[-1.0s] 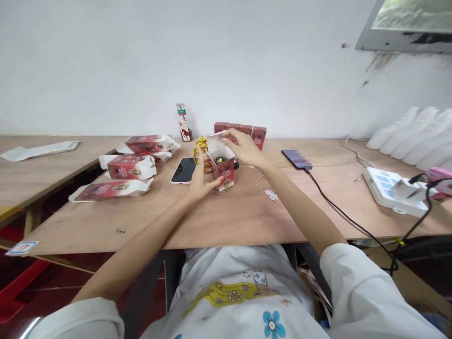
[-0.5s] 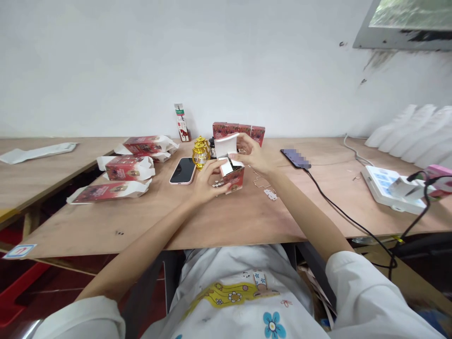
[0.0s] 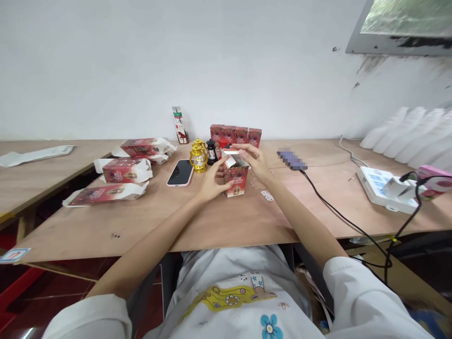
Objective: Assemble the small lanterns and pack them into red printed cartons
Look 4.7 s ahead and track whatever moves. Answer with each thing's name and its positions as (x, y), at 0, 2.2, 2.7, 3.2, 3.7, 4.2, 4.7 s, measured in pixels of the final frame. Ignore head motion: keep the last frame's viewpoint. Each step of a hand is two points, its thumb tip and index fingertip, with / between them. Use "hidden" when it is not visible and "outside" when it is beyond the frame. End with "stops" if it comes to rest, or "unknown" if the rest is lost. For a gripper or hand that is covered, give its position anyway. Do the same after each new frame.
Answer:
red printed carton: (236, 179) (266, 145) stops
small gold lantern: (198, 158) (198, 158) (198, 158) (198, 158) (201, 159) (202, 161) (214, 162)
left hand: (233, 182)/(229, 158) (225, 188)/(225, 181) (215, 196)/(219, 186) (214, 184)/(215, 182) (194, 164)/(196, 158) (197, 163)/(198, 162) (203, 166)/(203, 164)

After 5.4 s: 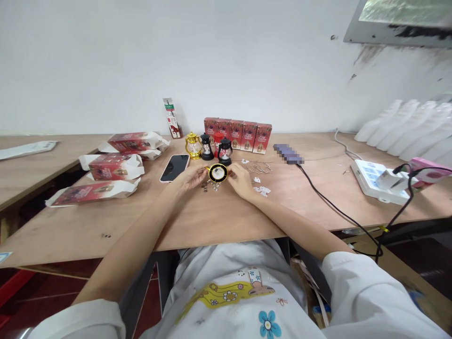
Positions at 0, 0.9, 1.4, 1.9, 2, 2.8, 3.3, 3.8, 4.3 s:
left hand: (207, 165)/(206, 166) (214, 181)/(215, 183) (212, 183)/(215, 183) (212, 183)/(211, 184) (212, 182)/(210, 183) (221, 172)/(219, 173) (215, 165)/(212, 168) (217, 185)/(216, 186) (216, 184)/(217, 185)
right hand: (228, 175)/(224, 175) (236, 173)/(229, 170) stops

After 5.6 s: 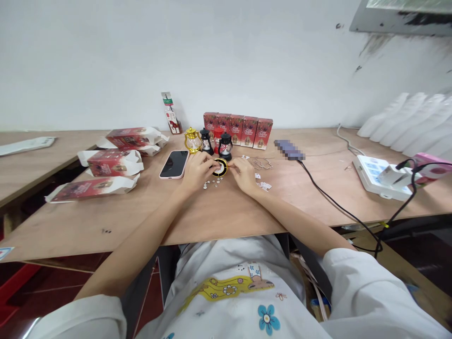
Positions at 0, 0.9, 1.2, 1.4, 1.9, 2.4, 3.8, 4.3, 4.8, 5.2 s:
small gold lantern: (220, 168) (220, 163) (220, 164) (220, 165) (219, 167) (220, 168) (219, 169) (239, 148) (232, 154) (227, 161)
left hand: (219, 165)/(217, 166) (215, 182)/(213, 182) (214, 182)/(212, 182) (214, 183)/(212, 183) (208, 155)/(208, 157) (219, 166)/(219, 168) (223, 167)/(218, 160) (242, 192)/(245, 188) (248, 196)/(249, 192) (243, 192)/(240, 192)
right hand: (231, 167)/(226, 168) (235, 165)/(229, 166) (235, 166)/(229, 167) (234, 166)/(228, 167) (233, 167)/(227, 168) (232, 167)/(226, 169) (231, 167)/(226, 168) (247, 153)/(246, 153) (242, 157)/(241, 157) (238, 163)/(236, 163)

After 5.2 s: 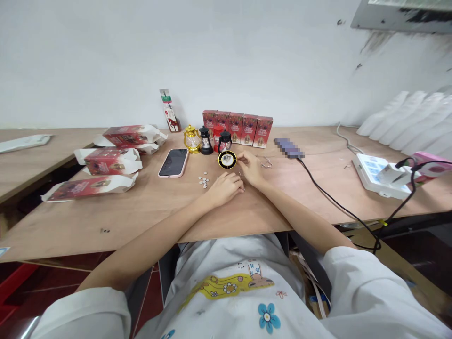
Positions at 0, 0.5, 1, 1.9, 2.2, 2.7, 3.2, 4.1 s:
white battery cover: hidden (242, 174) (236, 169) (225, 160) (225, 158) (225, 159) (225, 157) (223, 161)
left hand: (243, 190)/(240, 190) (241, 178)/(242, 180) (239, 176)/(240, 174) (225, 163)/(226, 164) (223, 160)/(224, 161) (224, 161)/(224, 162) (227, 161)/(221, 156) (222, 160)/(219, 157)

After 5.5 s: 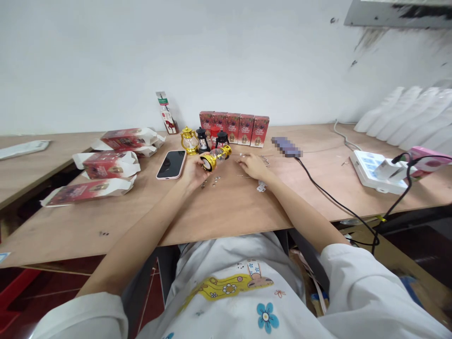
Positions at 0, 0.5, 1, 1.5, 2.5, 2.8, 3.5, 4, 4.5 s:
white battery cover: (206, 164) (207, 164) (208, 161) (220, 161) (221, 163) (220, 164) (218, 162) hidden hidden
left hand: (204, 164)/(208, 153) (206, 163)/(208, 154) (207, 160)/(210, 152) (218, 158)/(219, 152) (222, 161)/(221, 153) (223, 161)/(222, 153) (220, 160)/(218, 152) stops
right hand: (241, 164)/(236, 162) (238, 167)/(234, 167) (239, 163)/(233, 161) (231, 159)/(229, 161) (226, 164)/(225, 166) (226, 163)/(226, 166) (247, 146)/(246, 143) (252, 158)/(250, 155) (240, 175)/(233, 172)

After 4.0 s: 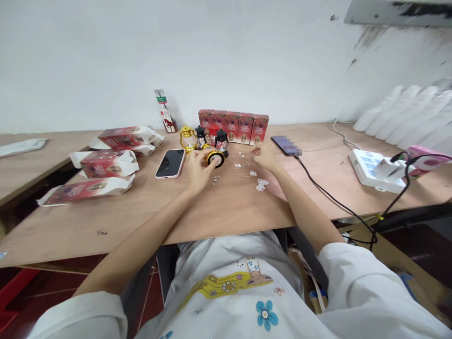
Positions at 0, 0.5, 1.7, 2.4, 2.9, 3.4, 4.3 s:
small gold lantern: (213, 156) (212, 155) (211, 154) (207, 154) (205, 150) (206, 155) hidden
left hand: (217, 158)/(215, 150) (218, 159)/(215, 151) (218, 157)/(215, 149) (216, 159)/(205, 150) (200, 154)/(194, 149) (199, 160)/(196, 152) unknown
right hand: (251, 157)/(249, 154) (240, 174)/(232, 171) (229, 172)/(223, 156) (231, 172)/(226, 172) (220, 182)/(219, 168) (223, 182)/(225, 170) (225, 166)/(228, 152)

